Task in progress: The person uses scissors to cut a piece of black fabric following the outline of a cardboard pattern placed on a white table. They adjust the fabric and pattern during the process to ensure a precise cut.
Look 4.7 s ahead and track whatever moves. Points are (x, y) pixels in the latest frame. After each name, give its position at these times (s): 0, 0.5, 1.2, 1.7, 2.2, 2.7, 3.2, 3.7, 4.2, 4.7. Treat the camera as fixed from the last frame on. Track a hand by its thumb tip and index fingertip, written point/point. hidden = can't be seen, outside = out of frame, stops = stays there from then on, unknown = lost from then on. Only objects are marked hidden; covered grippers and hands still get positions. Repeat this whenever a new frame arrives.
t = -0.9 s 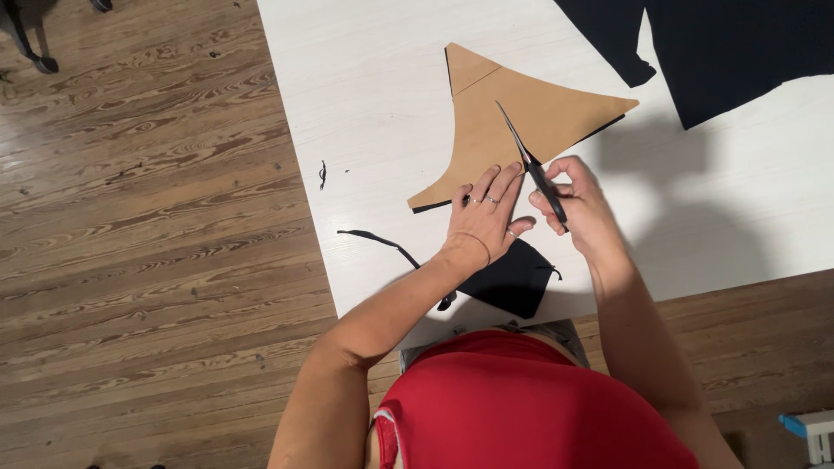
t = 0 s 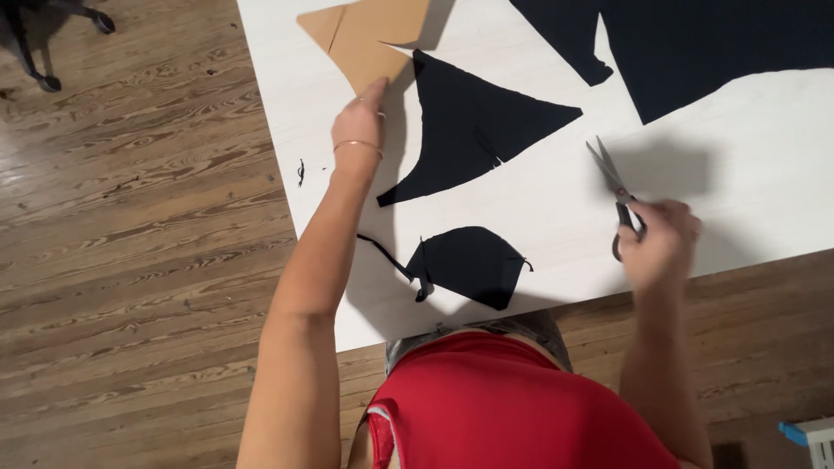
red and black scissors: (623, 199) (625, 192) (642, 203) (547, 182) (514, 158) (499, 151) (493, 151) (529, 172) (528, 225) (477, 172)
triangular black fabric piece: (469, 124) (473, 113) (459, 121) stops
left hand: (368, 111)/(381, 76) (462, 171)/(459, 108) (494, 192)/(487, 149) (518, 207)/(507, 168) (517, 206)/(504, 169) (515, 204)/(505, 171) (514, 205)/(503, 172) (487, 197)/(484, 180) (463, 200)/(467, 176) (454, 204)/(457, 172)
right hand: (620, 228)/(625, 203) (482, 188)/(487, 162) (658, 247)/(661, 222) (570, 206)/(551, 183) (534, 181)/(520, 160) (514, 176)/(506, 150) (504, 174)/(499, 150) (544, 199)/(534, 171) (543, 251)/(535, 218) (481, 197)/(482, 173)

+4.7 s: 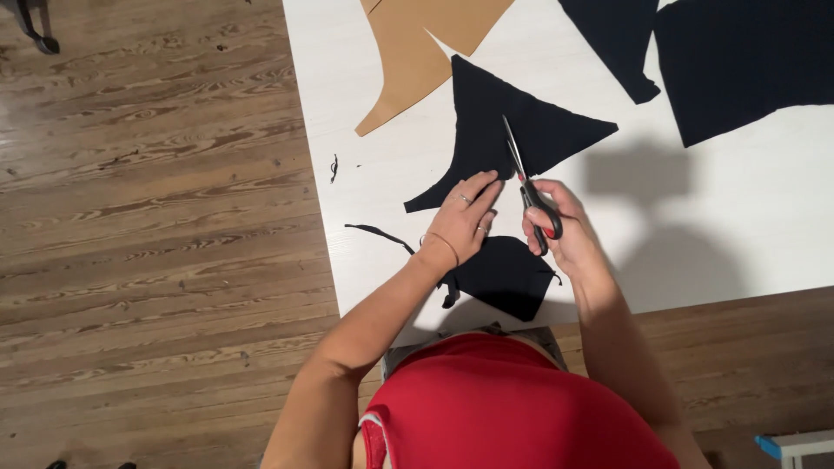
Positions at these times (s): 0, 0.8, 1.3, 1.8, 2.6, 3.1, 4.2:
red and black scissors: (526, 185) (521, 174) (587, 210) (595, 183) (728, 187) (739, 189) (739, 189)
triangular black fabric piece: (502, 128) (497, 128) (497, 128) (503, 131) (509, 123) (526, 149) (528, 145)
small black fabric sliver: hidden hidden hidden (526, 177) (582, 232) stops
left hand: (495, 214)/(501, 183) (498, 219)/(504, 188) (531, 218)/(528, 182) (543, 229)/(540, 202) (558, 156)/(535, 112) (533, 155)/(511, 109) (409, 256)/(421, 211)
right hand: (528, 211)/(527, 186) (522, 200)/(528, 176) (595, 243)/(589, 207) (599, 214)/(594, 181) (738, 225)/(747, 205) (648, 156)/(666, 125) (621, 158)/(607, 149)

